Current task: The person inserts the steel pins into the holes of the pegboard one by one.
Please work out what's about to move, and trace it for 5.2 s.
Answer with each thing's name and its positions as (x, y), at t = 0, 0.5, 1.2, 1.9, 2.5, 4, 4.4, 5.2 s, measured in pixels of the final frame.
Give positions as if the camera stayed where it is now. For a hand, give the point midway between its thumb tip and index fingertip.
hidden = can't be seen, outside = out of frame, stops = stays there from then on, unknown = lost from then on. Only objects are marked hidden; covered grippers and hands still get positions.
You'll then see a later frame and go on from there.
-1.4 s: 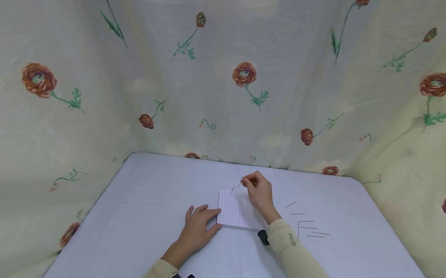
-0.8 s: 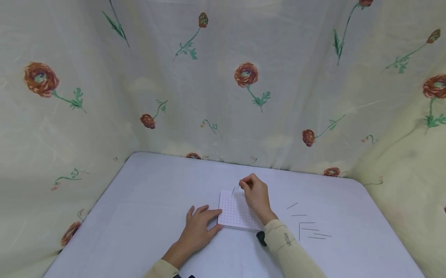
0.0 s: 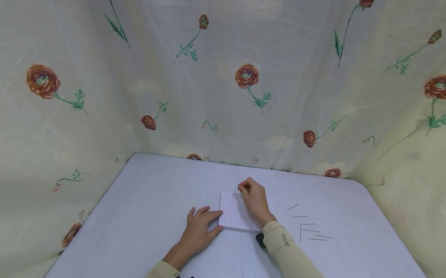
right hand: (243, 184) (242, 185) (242, 186) (261, 187) (286, 194) (331, 232) (330, 237) (327, 237)

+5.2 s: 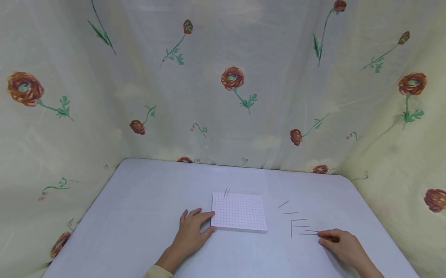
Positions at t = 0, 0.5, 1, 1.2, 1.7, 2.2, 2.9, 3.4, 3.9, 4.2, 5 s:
steel pin: (309, 234) (309, 234) (306, 233) (306, 234) (305, 234) (305, 232) (310, 225) (313, 219) (308, 222) (306, 223) (293, 206)
right hand: (316, 232) (314, 230) (313, 231) (314, 231) (312, 233) (313, 234) (317, 228) (318, 215) (312, 214) (310, 211) (297, 196)

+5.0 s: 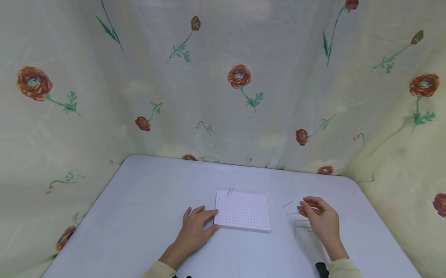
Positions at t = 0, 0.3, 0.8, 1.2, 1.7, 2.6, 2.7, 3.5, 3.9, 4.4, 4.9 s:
steel pin: (297, 207) (284, 205) (268, 199) (255, 195) (244, 192) (234, 191) stops
right hand: (302, 197) (290, 191) (274, 187) (261, 185) (251, 183) (241, 184) (240, 184) (237, 186) (237, 188) (236, 187) (240, 187)

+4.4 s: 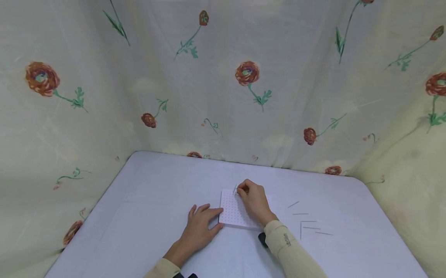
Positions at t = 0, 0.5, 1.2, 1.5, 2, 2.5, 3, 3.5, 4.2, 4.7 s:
right hand: (241, 186) (245, 186) (259, 187) (268, 189) (291, 194) (315, 204) (327, 212) (331, 224) (332, 227) (330, 230)

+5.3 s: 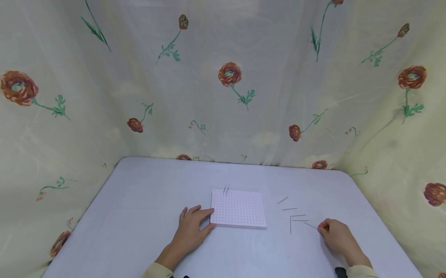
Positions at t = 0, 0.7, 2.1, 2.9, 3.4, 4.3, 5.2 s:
steel pin: (311, 225) (308, 223) (314, 217) (312, 213) (309, 212) (294, 204) (268, 193)
right hand: (318, 224) (316, 224) (320, 215) (319, 204) (315, 200) (299, 191) (273, 182)

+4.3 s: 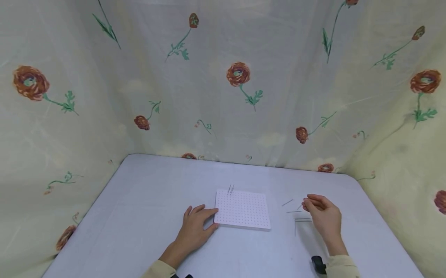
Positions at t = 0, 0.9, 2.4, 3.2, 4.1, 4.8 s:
steel pin: (300, 207) (273, 195) (243, 186) (235, 188) stops
right hand: (305, 194) (278, 184) (249, 177) (241, 178) (239, 181) (238, 183)

